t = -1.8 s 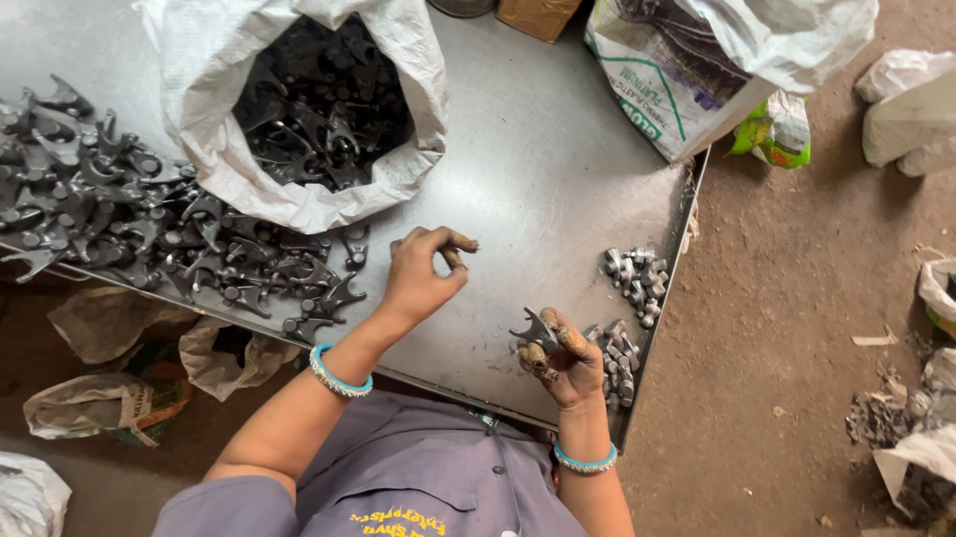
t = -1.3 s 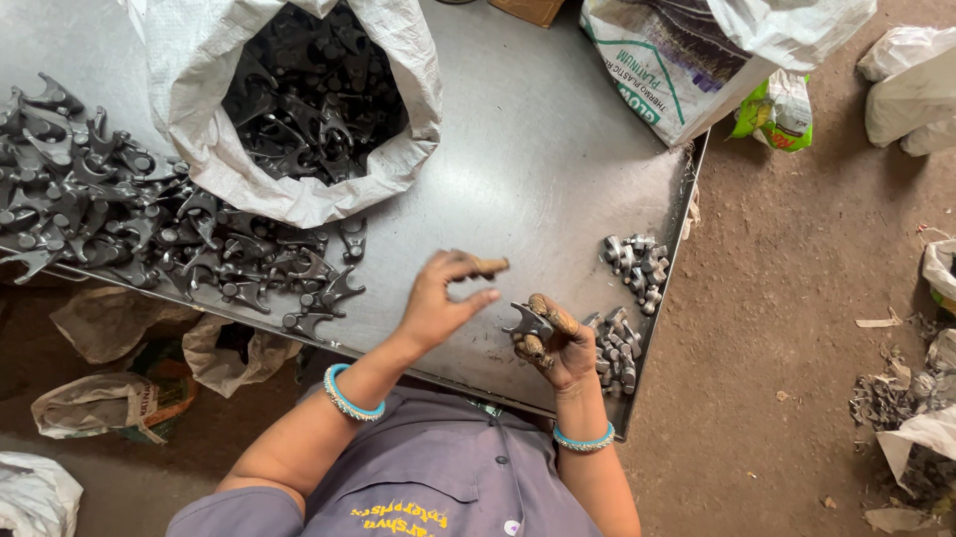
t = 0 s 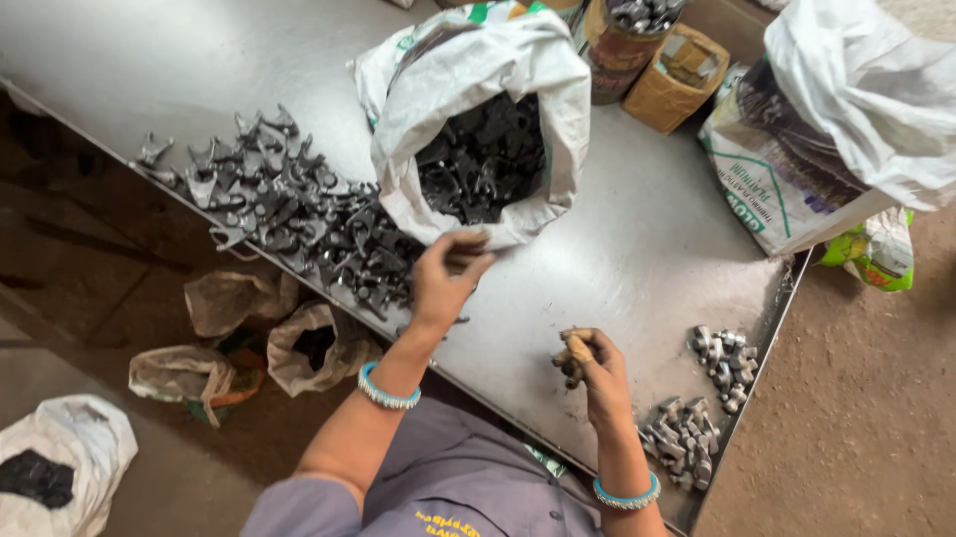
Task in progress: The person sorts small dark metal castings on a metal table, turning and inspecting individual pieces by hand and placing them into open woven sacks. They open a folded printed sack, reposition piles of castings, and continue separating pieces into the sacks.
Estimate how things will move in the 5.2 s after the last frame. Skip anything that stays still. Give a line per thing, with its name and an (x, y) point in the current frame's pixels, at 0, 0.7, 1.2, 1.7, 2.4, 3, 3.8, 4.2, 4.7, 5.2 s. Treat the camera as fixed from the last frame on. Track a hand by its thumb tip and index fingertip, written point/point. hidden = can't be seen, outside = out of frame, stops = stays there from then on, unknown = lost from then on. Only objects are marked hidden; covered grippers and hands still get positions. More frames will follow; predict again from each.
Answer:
open white woven sack of dark castings: (475, 131) (466, 63) outside (447, 13) stops
pile of dark forked metal castings: (299, 216) (299, 216) (299, 216) (299, 216) (362, 229) (498, 287) (506, 276) (507, 260) (509, 272) (520, 244)
left hand: (490, 255)/(480, 238) (424, 95)/(411, 101) (376, 2)/(353, 40) (194, 120)/(157, 86) (319, 184)/(295, 163) (463, 229)/(454, 210) (325, 102)/(314, 83) (469, 240)/(471, 199) (439, 135)/(405, 116) (468, 155)/(412, 134)
right hand: (574, 339)/(565, 337) (532, 119)/(524, 121) (543, 27)/(532, 61) (462, 191)/(446, 217) (361, 281)/(352, 245) (505, 300)/(499, 269) (482, 352)/(456, 328) (510, 333)/(484, 316) (537, 353)/(581, 295) (554, 285)/(576, 236)

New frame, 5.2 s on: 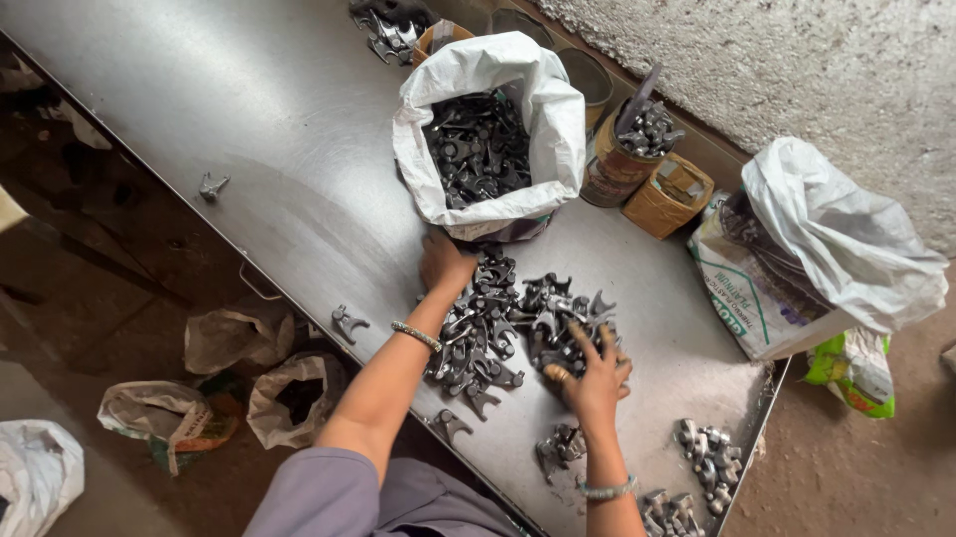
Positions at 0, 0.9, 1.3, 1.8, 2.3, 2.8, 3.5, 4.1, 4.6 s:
pile of dark forked metal castings: (520, 331) (537, 331) (536, 339) (546, 324) (569, 304) (561, 303) stops
left hand: (484, 247)/(437, 223) (550, 297)/(566, 272) (367, 367)/(368, 269) (475, 399)/(459, 305) (409, 255)/(391, 243) (242, 197)/(243, 179) (389, 248)/(392, 225) (331, 297)/(333, 289) (368, 380)/(358, 392)
right hand: (548, 374)/(572, 330) (519, 397)/(515, 374) (522, 481)/(565, 417) (543, 386)/(565, 355) (526, 366)/(545, 323) (497, 386)/(509, 332) (498, 367)/(510, 316) (505, 364)/(516, 315) (505, 365)/(520, 314)

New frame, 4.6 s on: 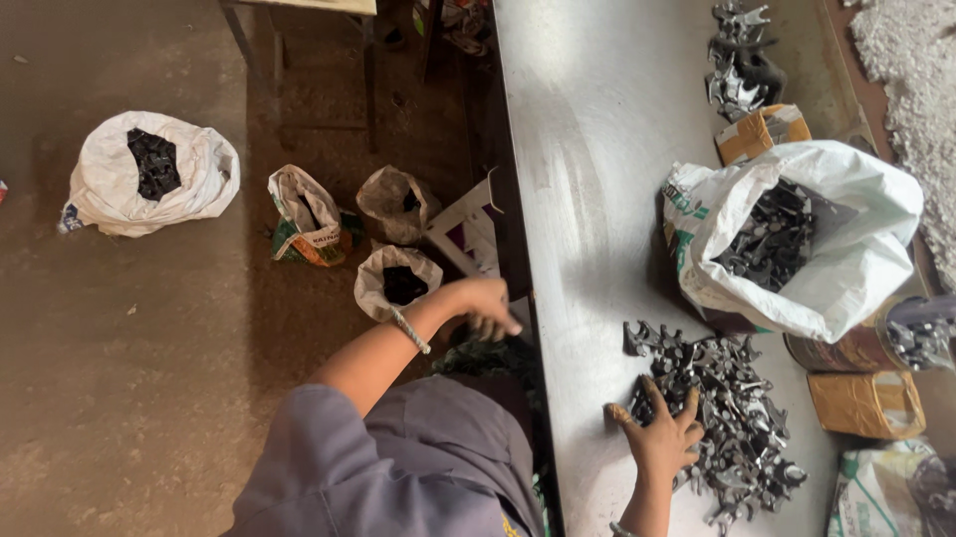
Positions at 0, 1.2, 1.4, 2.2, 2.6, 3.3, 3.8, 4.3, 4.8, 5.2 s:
white printed Nippon Paint sack: (468, 231) (462, 232) (470, 238) (628, 11) (537, 63) (557, 179) (510, 203) (542, 217) (701, 172) (725, 196)
left hand: (520, 334)/(502, 335) (493, 237)/(451, 234) (455, 182)/(436, 185) outside (472, 135)/(468, 133) (433, 222)/(425, 206) (401, 231)/(400, 241) (414, 270)/(414, 274) (510, 131)/(509, 127) (601, 281)/(615, 227)
right hand: (605, 410)/(648, 383) (593, 433)/(634, 399) (591, 424)/(629, 392) (590, 411)/(628, 382) (619, 366)/(642, 348) (686, 249)/(636, 201) (649, 224)/(629, 207) (565, 259)/(567, 241) (715, 271)/(721, 265) (724, 293)/(752, 287)

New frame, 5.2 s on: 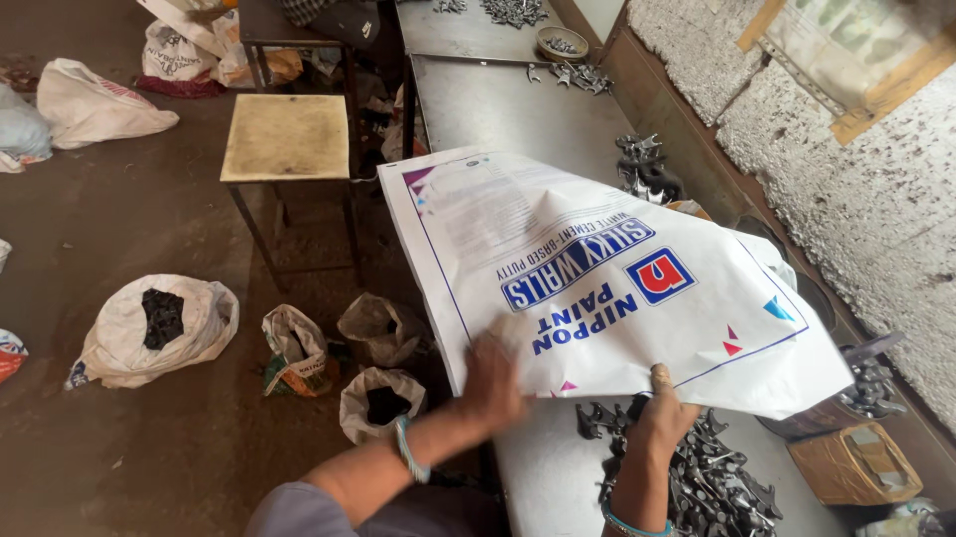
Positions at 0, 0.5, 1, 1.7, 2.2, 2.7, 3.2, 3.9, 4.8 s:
white printed Nippon Paint sack: (597, 276) (615, 294) (590, 303) (568, 322) (518, 319) (537, 313) (525, 323) (504, 306) (514, 288)
left hand: (535, 368)/(528, 316) (590, 375)/(592, 372) (574, 358)/(568, 355) (554, 350)/(550, 294) (566, 345)/(563, 303) (596, 376)/(588, 343) (584, 398)/(587, 348) (604, 390)/(607, 350) (570, 344)/(579, 307)
right hand: (659, 367)/(688, 360) (628, 381)/(649, 369) (614, 406)/(626, 379) (632, 426)/(671, 420) (632, 430)/(669, 404) (564, 432)/(587, 392) (550, 426)/(613, 378) (602, 420)/(606, 378) (591, 384)/(591, 364)

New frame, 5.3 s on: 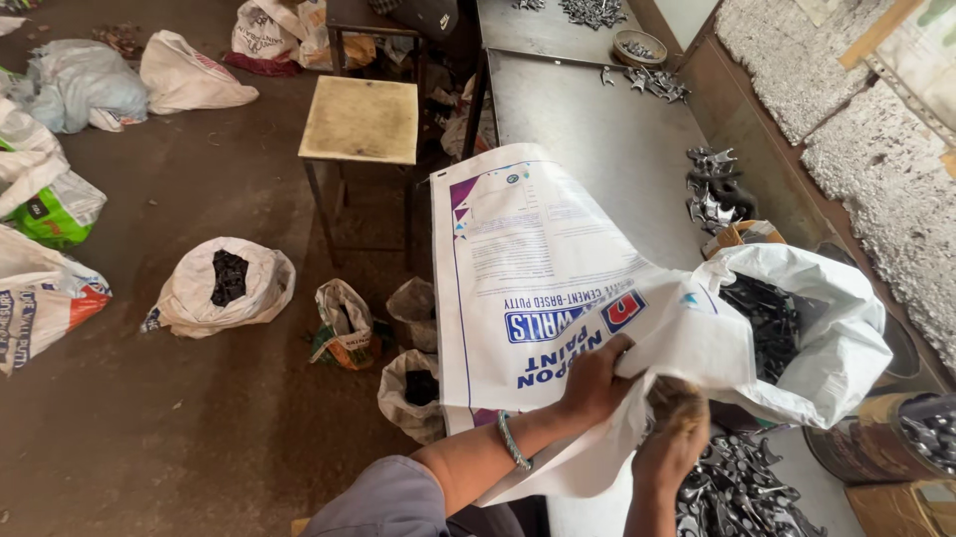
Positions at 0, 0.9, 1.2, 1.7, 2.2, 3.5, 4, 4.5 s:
white printed Nippon Paint sack: (568, 313) (573, 361) (585, 410) (588, 416) (578, 414) (656, 316) (666, 351) (564, 312)
left hand: (650, 369)/(637, 353) (596, 354)/(600, 312) (549, 420)/(536, 409) (605, 388)/(586, 419) (597, 361)/(604, 394) (444, 230)/(454, 224) (505, 382)/(513, 382) (509, 338)/(511, 367)
right hand: (684, 395)/(679, 376) (677, 428)/(668, 418) (712, 484)/(708, 472) (666, 500)/(725, 416) (687, 391)/(693, 366) (589, 441)/(593, 418) (882, 377)/(830, 314) (728, 407)/(745, 402)

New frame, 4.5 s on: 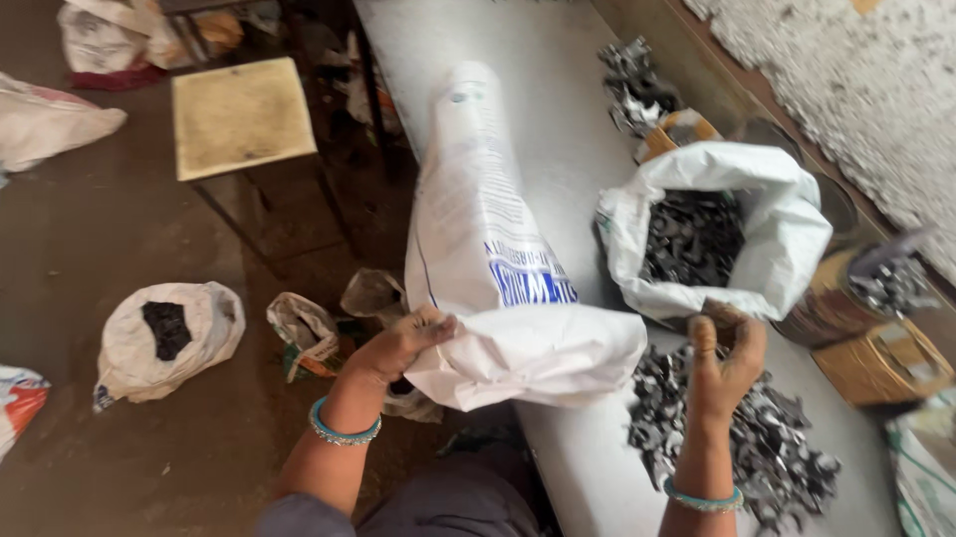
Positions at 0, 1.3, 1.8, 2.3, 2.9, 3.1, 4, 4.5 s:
white printed Nippon Paint sack: (500, 276) (561, 335) (542, 216) (528, 263) (510, 268) (522, 286) (541, 339) (551, 342)
left hand: (450, 322)/(462, 348) (487, 320)/(485, 327) (403, 289)/(370, 229) (484, 306)/(436, 256) (394, 268)/(351, 239) (420, 299)/(381, 266) (446, 302)/(453, 292) (467, 351)/(479, 353)
right hand: (684, 321)/(701, 308) (671, 342)/(655, 352) (737, 306)/(676, 269) (612, 367)/(666, 325) (608, 352)/(678, 313) (627, 366)/(640, 321) (645, 340)/(615, 357) (562, 304)/(611, 282)

